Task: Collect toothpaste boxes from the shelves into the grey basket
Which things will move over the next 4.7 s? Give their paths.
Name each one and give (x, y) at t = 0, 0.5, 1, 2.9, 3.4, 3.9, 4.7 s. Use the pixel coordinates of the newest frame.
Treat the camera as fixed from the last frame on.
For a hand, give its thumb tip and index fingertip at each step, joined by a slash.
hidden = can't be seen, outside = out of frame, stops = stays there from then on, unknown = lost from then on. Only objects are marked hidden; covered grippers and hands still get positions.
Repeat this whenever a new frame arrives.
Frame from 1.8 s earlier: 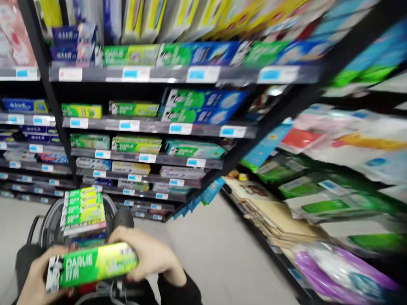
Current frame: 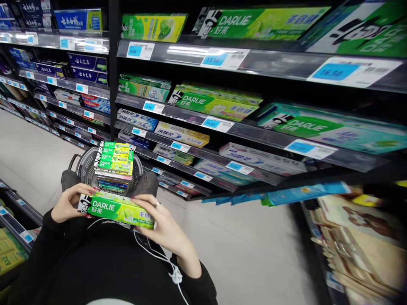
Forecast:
green and yellow Darlie toothpaste box: (117, 210) (150, 177) (157, 171) (113, 154) stops
green and yellow Darlie toothpaste box: (114, 166) (114, 166) (118, 165) (105, 153) stops
left hand: (91, 215)/(90, 196) (102, 177)/(104, 162) (110, 173)/(110, 162) (103, 143)/(103, 141) (104, 147)/(103, 143) stops
right hand: (140, 223)/(131, 201) (143, 194)/(148, 184) (150, 180)/(153, 179) (128, 150)/(131, 146) (129, 154)/(131, 148) stops

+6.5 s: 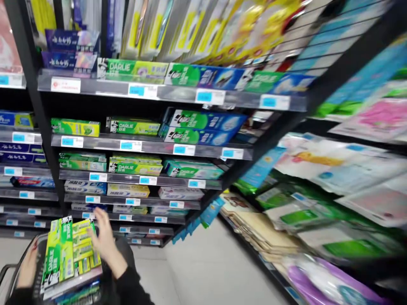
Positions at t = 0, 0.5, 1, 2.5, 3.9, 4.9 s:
green and yellow Darlie toothpaste box: (134, 127) (129, 127) (128, 126) outside hidden (78, 241)
right hand: (91, 230)/(93, 210) (135, 135)/(134, 121) (134, 137)/(139, 125) outside unknown

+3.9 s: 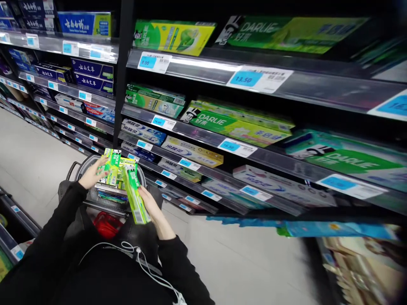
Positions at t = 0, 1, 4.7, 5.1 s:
blue and green Darlie toothpaste box: hidden hidden (388, 183) (155, 228)
left hand: (108, 174)/(109, 157) (112, 165)/(110, 160) unknown

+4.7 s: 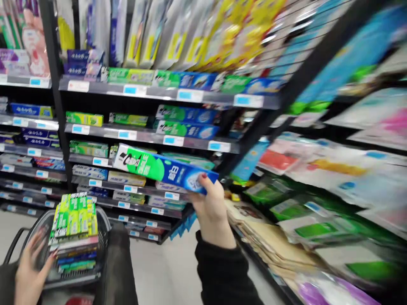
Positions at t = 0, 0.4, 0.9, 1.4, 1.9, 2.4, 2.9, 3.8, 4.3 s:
blue and green Darlie toothpaste box: (165, 170) (101, 244) (92, 270) (91, 257) (88, 255) (64, 264) (63, 240) (77, 231) (75, 200)
right hand: (196, 172)/(197, 171) (133, 224)/(134, 223) unknown

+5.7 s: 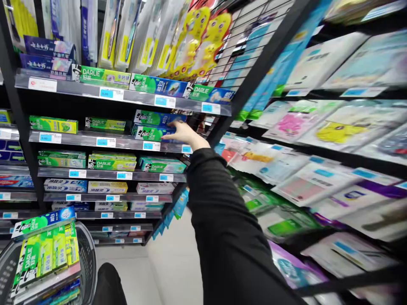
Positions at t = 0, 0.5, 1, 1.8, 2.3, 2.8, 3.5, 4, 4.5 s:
blue and green Darlie toothpaste box: (158, 134) (146, 165) (127, 217) outside (72, 297) (77, 295) (77, 283) (86, 290) (79, 295)

